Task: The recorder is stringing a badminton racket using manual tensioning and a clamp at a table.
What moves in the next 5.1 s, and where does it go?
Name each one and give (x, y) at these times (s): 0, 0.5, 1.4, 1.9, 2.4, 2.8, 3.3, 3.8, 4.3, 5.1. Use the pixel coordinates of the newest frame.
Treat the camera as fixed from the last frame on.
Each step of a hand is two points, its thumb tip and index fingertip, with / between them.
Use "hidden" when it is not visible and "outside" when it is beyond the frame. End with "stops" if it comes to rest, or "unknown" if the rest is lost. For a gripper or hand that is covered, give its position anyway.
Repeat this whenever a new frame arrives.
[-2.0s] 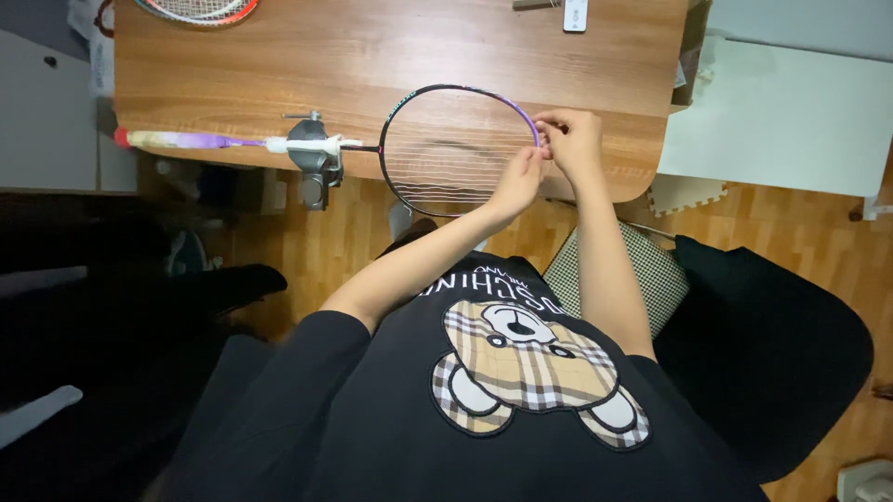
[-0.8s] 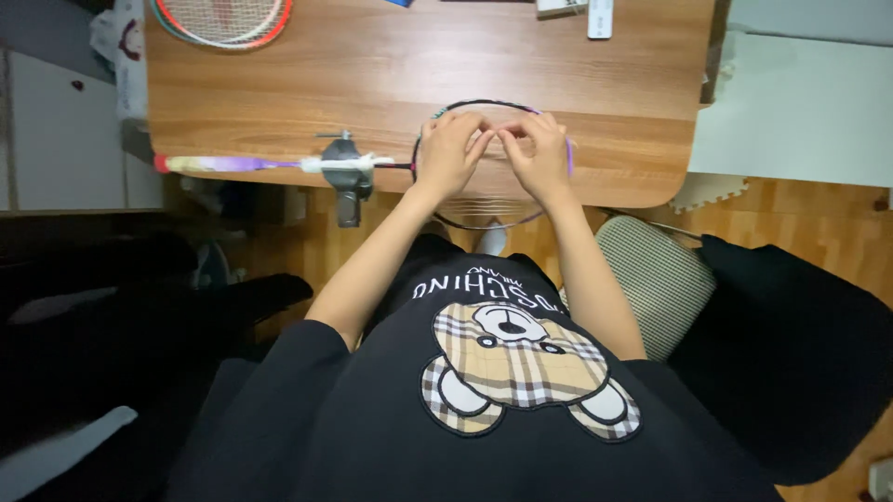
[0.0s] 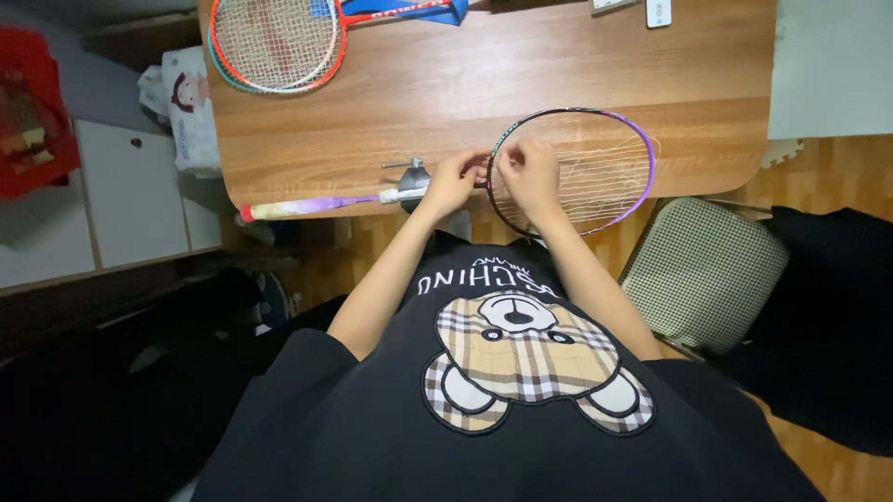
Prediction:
thin white racket string: (495, 155) (494, 158) (466, 159) (464, 167) (408, 176) (331, 245) (285, 193) (371, 267) (252, 210) (330, 231)
left hand: (474, 172)/(491, 153) (473, 171)/(492, 153) (455, 132)/(459, 133) (456, 158)/(464, 155) (382, 184)/(381, 171) (257, 188)/(260, 190) (155, 215)/(127, 219) (373, 202)/(383, 191) (12, 272)/(49, 262) (275, 169)/(290, 165)
right hand: (503, 154)/(511, 158) (497, 155)/(506, 160) (487, 161)/(471, 159) (471, 162)/(459, 164) (436, 163)/(424, 167) (388, 277)/(374, 283) (461, 165)/(451, 161) (354, 313)/(354, 314) (517, 144)/(503, 142) (407, 213)/(399, 221)

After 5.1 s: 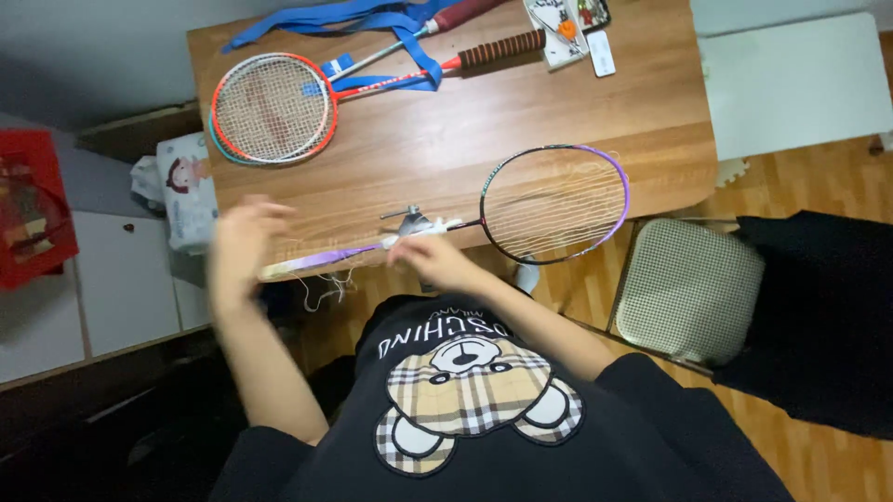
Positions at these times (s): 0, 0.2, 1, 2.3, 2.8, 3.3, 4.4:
thin white racket string: (328, 276) (376, 276) (383, 263) (268, 283) (415, 288) (308, 271) (363, 232)
left hand: (274, 222)/(287, 218) (401, 263)/(405, 268) (433, 274)/(441, 282) (36, 330)/(76, 346) (433, 255)/(425, 273) (100, 280)/(120, 279) (342, 214)/(337, 208)
right hand: (399, 253)/(392, 261) (371, 313)/(363, 315) (377, 352)/(374, 355) (489, 182)/(478, 180) (392, 335)/(383, 339) (464, 217)/(463, 202) (475, 193)/(464, 204)

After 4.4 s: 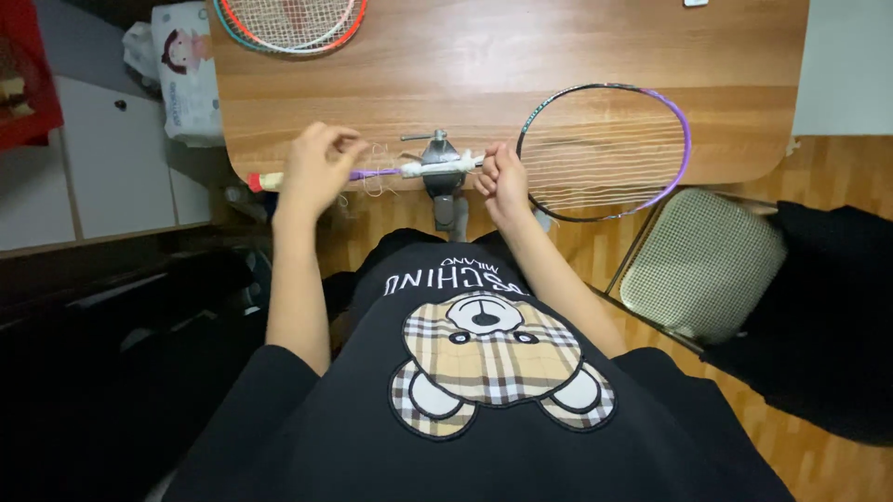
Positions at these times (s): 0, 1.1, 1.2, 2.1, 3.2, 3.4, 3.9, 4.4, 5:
thin white racket string: (377, 165) (294, 220) (315, 207) (476, 159) (489, 162) (497, 160) stops
left hand: (358, 140)/(352, 132) (226, 160)/(246, 171) (268, 135)/(277, 151) (477, 149)/(480, 155) (507, 136)/(513, 129) (516, 140)/(521, 135) (514, 130)/(514, 135) (515, 136)/(516, 137) (518, 140)/(517, 143)
right hand: (506, 141)/(491, 152) (498, 136)/(482, 144) (482, 141)/(467, 147) (467, 163)/(458, 174) (476, 188)/(474, 195) (472, 193)/(471, 198) (470, 190)/(466, 197) stops

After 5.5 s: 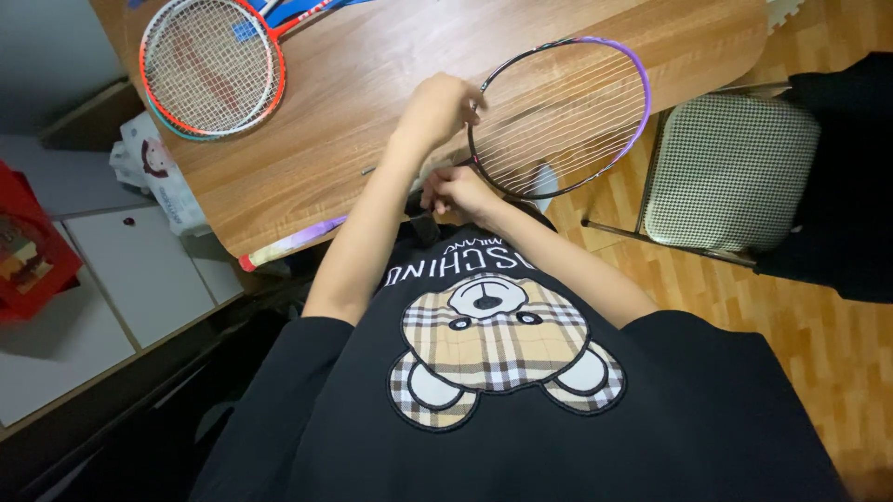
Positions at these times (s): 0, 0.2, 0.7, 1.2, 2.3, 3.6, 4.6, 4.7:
thin white racket string: (458, 145) (462, 142) (448, 127) (358, 227) (370, 221) (377, 218) (370, 223) (369, 225)
left hand: (471, 112)/(484, 108) (468, 107)/(467, 111) (444, 108)/(441, 109) (558, 71)/(563, 77) (542, 77)/(534, 53) (556, 71)/(558, 66) (550, 46)/(552, 48) (559, 35)/(558, 38)
right hand: (431, 186)/(427, 193) (427, 186)/(423, 197) (389, 191)/(397, 198) (379, 211)/(389, 222) (383, 213)/(392, 226) (389, 211)/(398, 225) (552, 63)/(546, 46) (552, 56)/(546, 34)

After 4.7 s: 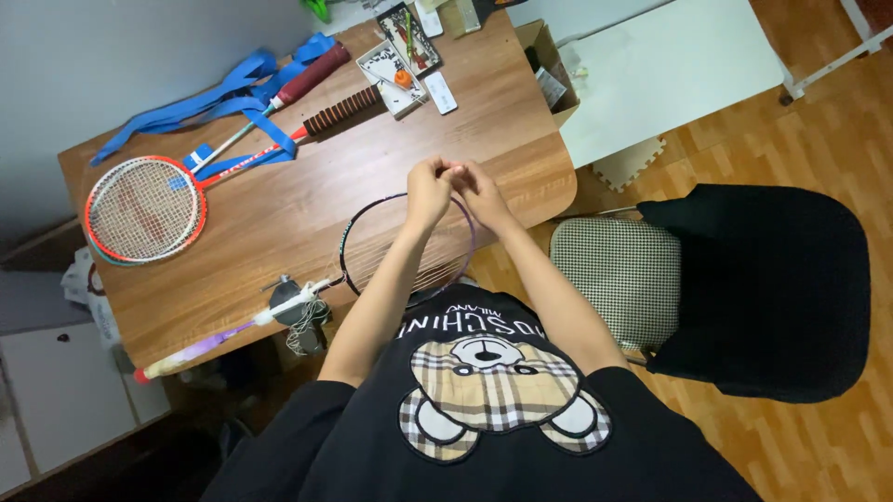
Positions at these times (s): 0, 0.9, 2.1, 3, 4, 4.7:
thin white racket string: (307, 321) (293, 315) (654, 213) (671, 261) (617, 271) (644, 256)
left hand: (457, 167)/(458, 169) (565, 321)/(576, 335) (505, 219)/(527, 207) (459, 205)/(463, 192) (471, 257)/(477, 253) (448, 187)/(450, 185)
right hand: (455, 181)/(449, 167) (523, 230)/(528, 240) (845, 254)/(847, 264) (879, 330)/(866, 340) (700, 240)/(688, 234) (778, 243)/(775, 258)

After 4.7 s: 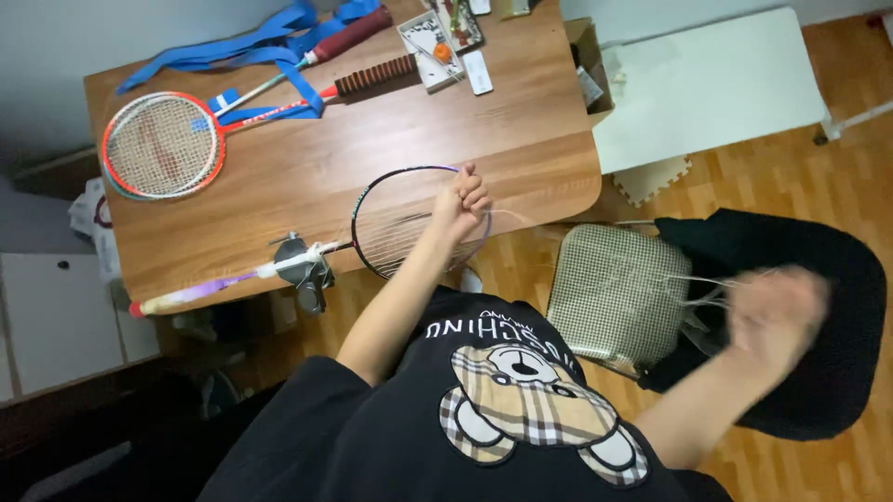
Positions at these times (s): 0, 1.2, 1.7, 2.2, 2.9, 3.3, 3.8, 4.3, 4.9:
thin white racket string: (656, 279) (540, 206) (536, 193) (533, 196) (629, 187) (673, 279) (521, 202) (515, 192) (509, 184)
left hand: (472, 172)/(475, 170) (383, 250)/(378, 250) (353, 307)/(361, 301) (382, 345)/(388, 341) (416, 224)/(429, 224) (527, 177)/(536, 176) (537, 225)/(548, 220) (543, 221)/(547, 214) (555, 219)/(561, 212)
right hand: (788, 292)/(781, 304) (539, 189)/(537, 207) (536, 179)/(537, 198) (531, 181)/(532, 198) (774, 197)/(787, 192) (774, 296)/(769, 288) (532, 184)/(521, 180) (491, 167)/(487, 164) (489, 162)/(490, 156)

